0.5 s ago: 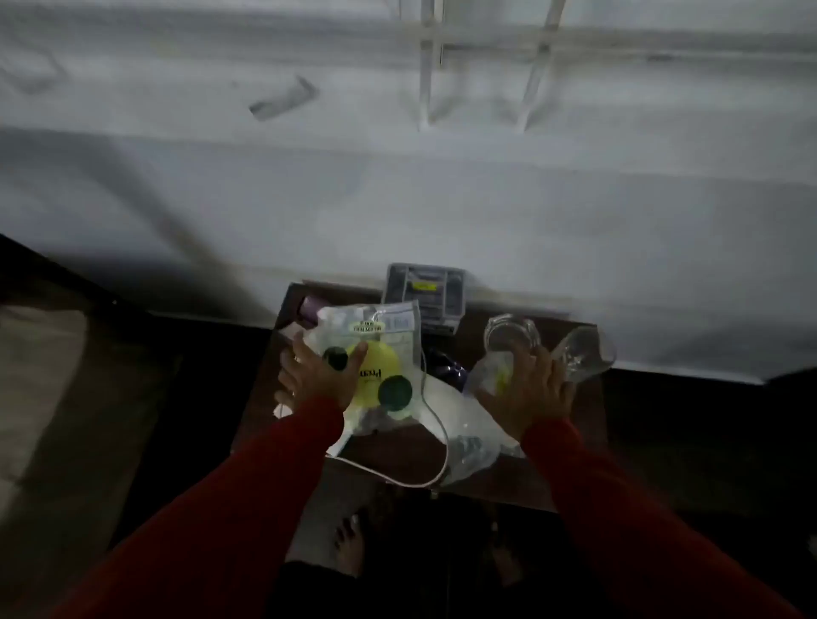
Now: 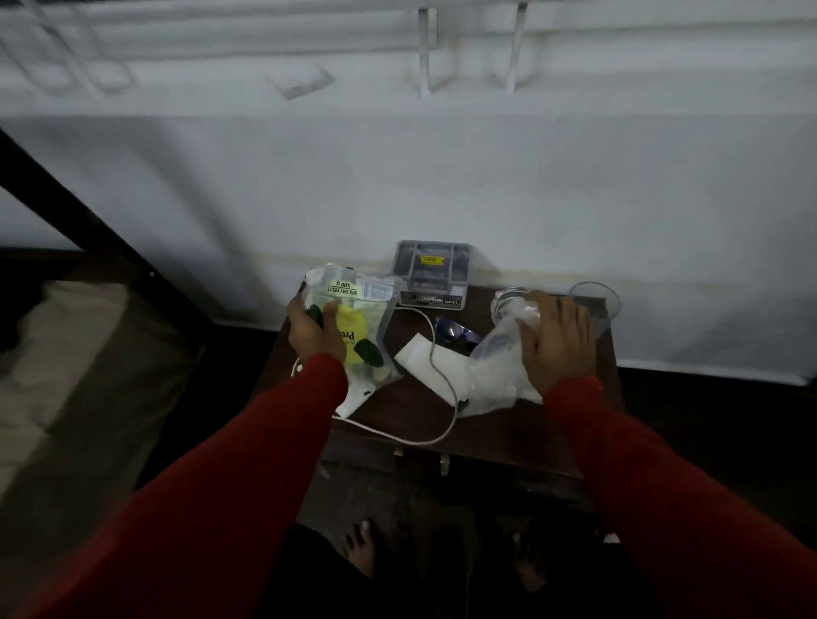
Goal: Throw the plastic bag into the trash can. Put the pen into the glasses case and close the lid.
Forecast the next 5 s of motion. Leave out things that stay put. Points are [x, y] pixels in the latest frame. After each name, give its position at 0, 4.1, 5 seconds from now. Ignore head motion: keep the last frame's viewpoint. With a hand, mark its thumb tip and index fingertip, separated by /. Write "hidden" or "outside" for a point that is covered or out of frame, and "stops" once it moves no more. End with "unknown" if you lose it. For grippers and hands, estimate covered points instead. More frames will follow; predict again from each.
printed plastic pouch with yellow label: [354, 332] outside hidden
clear plastic bag: [500, 368] [670, 584] hidden
left hand: [333, 304]/[309, 298] [707, 535]/[724, 542] [398, 401]/[403, 386]
right hand: [526, 320]/[536, 302] [669, 569]/[667, 552] [485, 367]/[474, 355]

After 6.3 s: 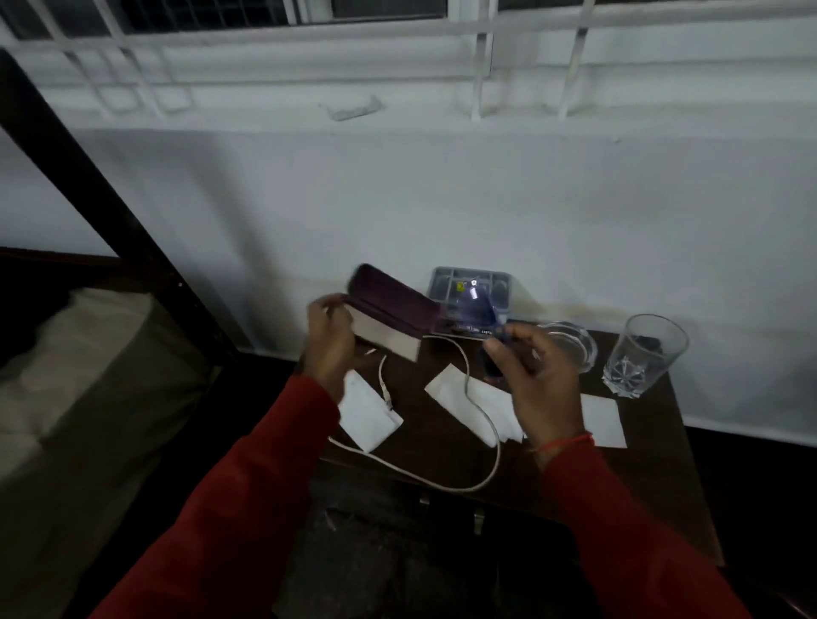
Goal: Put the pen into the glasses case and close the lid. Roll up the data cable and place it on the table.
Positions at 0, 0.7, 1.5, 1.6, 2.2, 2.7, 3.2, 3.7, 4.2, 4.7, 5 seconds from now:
purple glasses case: [389, 313] [456, 347] [447, 348] [449, 349] [437, 367] [460, 360] [502, 352] [457, 347] [445, 375] stops
blue glasses: [475, 316] [439, 371] [446, 376] [447, 373] hidden hidden hidden hidden hidden hidden hidden
white data cable: [475, 488] [475, 488] [475, 488] [475, 488] [475, 488] [475, 488] [475, 488] [475, 488] [458, 486] [422, 463] [425, 458]
left hand: [339, 311]/[344, 300] [410, 337]/[417, 340] [405, 326]/[404, 333] [420, 334]/[404, 331] [377, 338]/[412, 330] [404, 340]/[406, 336] [392, 366]/[377, 357] [400, 380]/[387, 369] [345, 374]/[333, 368] [319, 330]/[329, 323] [329, 329]/[335, 322]
right hand: [489, 341]/[495, 332] [457, 386]/[450, 374] [446, 383]/[500, 315] [448, 376]/[493, 319] [474, 354]/[471, 350] [493, 354]/[501, 340] [525, 347]/[542, 340] [490, 358]/[496, 335] [461, 393]/[456, 385] [456, 352]/[446, 344] [463, 350]/[453, 336]

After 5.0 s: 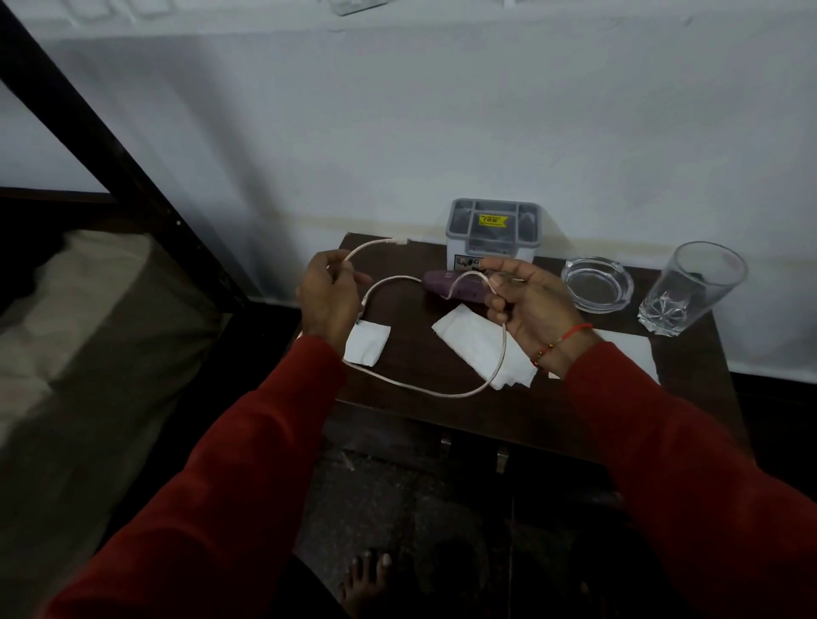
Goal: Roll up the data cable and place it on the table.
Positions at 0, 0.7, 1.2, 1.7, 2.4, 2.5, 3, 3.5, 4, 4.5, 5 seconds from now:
white data cable: [453, 396] [472, 349] hidden hidden hidden hidden hidden hidden hidden hidden hidden
left hand: [342, 265]/[348, 257] [344, 240]/[357, 207] [519, 151]/[577, 77] unknown
right hand: [490, 285]/[479, 270] [553, 223]/[533, 202] [470, 270]/[478, 287] unknown

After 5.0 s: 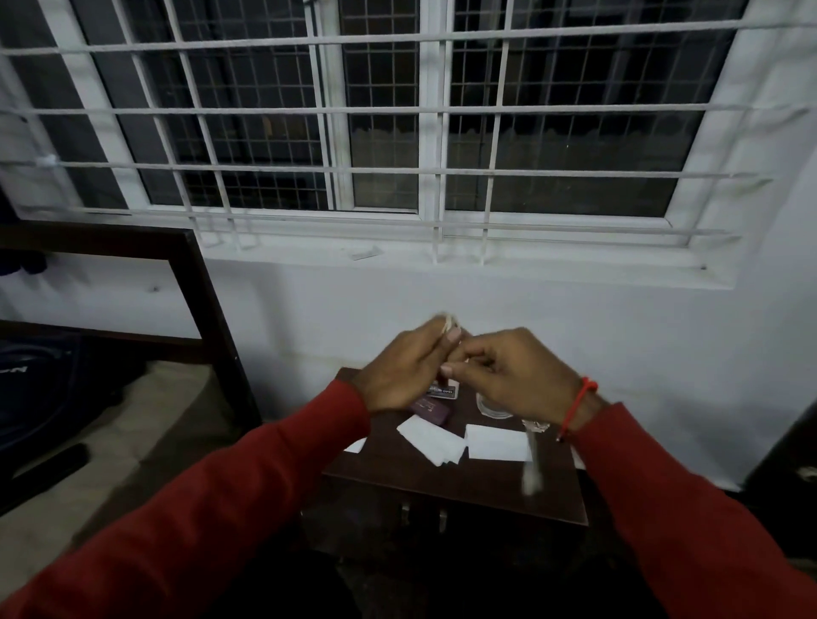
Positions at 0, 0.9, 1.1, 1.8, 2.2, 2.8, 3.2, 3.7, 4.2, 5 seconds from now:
white data cable: [449, 334] [456, 348] [462, 339] [458, 389] [457, 405] [469, 388] [467, 407] [464, 414] [465, 409] [469, 420]
left hand: [456, 327]/[455, 351] [461, 304]/[473, 336] [462, 298]/[474, 329] [465, 317]/[458, 397] [465, 329]/[461, 386] [464, 368]/[486, 374] [463, 367]/[486, 388] [477, 402]/[458, 399] [473, 402]/[465, 388] [477, 414]/[462, 394]
right hand: [443, 363]/[448, 371] [466, 323]/[450, 341] [469, 321]/[448, 339] [458, 357]/[471, 373] [456, 369]/[458, 371] [487, 353]/[482, 358] [475, 368]/[468, 367] [469, 383]/[465, 383] [476, 381]/[469, 377] [470, 397]/[477, 392]

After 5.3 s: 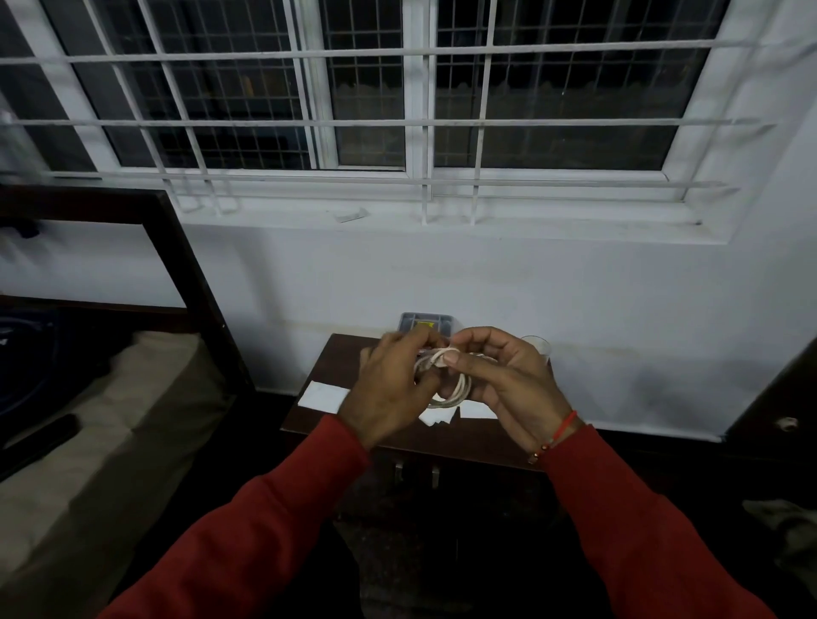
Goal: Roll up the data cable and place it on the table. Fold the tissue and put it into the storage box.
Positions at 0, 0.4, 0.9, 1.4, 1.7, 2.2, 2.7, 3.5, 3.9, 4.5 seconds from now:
white data cable: [443, 378] [448, 378] [435, 378] [391, 351] [373, 345] stops
white tissue: [324, 397] [324, 397] [324, 397] [324, 397] [324, 397] [324, 397] [324, 397] [383, 331] [394, 333] [393, 339]
white tissue: [437, 415] [437, 415] [437, 415] [437, 415] [437, 415] [437, 415] [437, 415] [417, 404] [414, 407] [406, 403]
left hand: [436, 369]/[443, 352] [452, 370]/[465, 332] [432, 357]/[439, 343] [381, 344]/[383, 341] [364, 340]/[362, 339] [363, 340]/[361, 344] [363, 338]/[360, 342] [344, 407]/[342, 394] [382, 387]/[374, 379] [378, 366]/[409, 376]
right hand: [448, 360]/[448, 345] [458, 352]/[455, 343] [466, 347]/[457, 343] [460, 343]/[451, 340] [448, 362]/[440, 359] [443, 366]/[436, 364] [443, 367]/[436, 366] [430, 402]/[432, 391] [428, 411]/[428, 402] [401, 398]/[403, 390]

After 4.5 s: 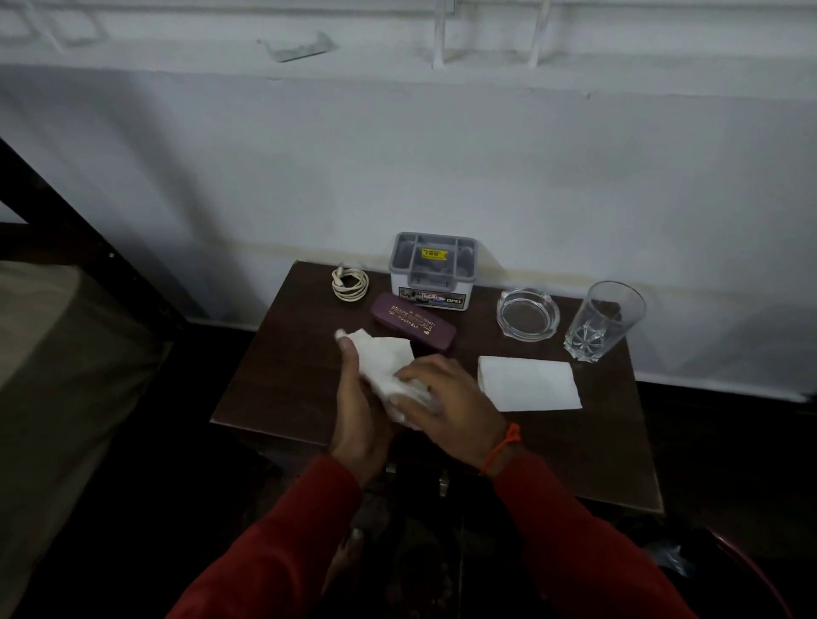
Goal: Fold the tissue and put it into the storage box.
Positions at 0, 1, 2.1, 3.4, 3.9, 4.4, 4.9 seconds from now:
white tissue: [364, 347] [352, 336] [340, 328] [349, 339] [343, 338] [379, 347] [414, 305]
white tissue: [402, 387] [413, 375] [406, 372] [428, 269] [432, 236] [379, 245] [379, 245]
white tissue: hidden [409, 329] [405, 326] [408, 347] [405, 351] [424, 334] [436, 394]
white tissue: [529, 384] [500, 348] [467, 251] [419, 251] stops
left hand: [353, 341]/[407, 351] [366, 329]/[416, 336] [367, 322]/[414, 329] [398, 337]/[400, 320] [391, 342]/[395, 329] [396, 362]/[405, 319] [438, 362]/[445, 345]
right hand: [393, 398]/[396, 378] [502, 342]/[524, 324] [471, 243]/[490, 210] [469, 269]/[472, 266] [445, 221]/[448, 205] [384, 267]/[397, 281] [428, 260]/[430, 260]

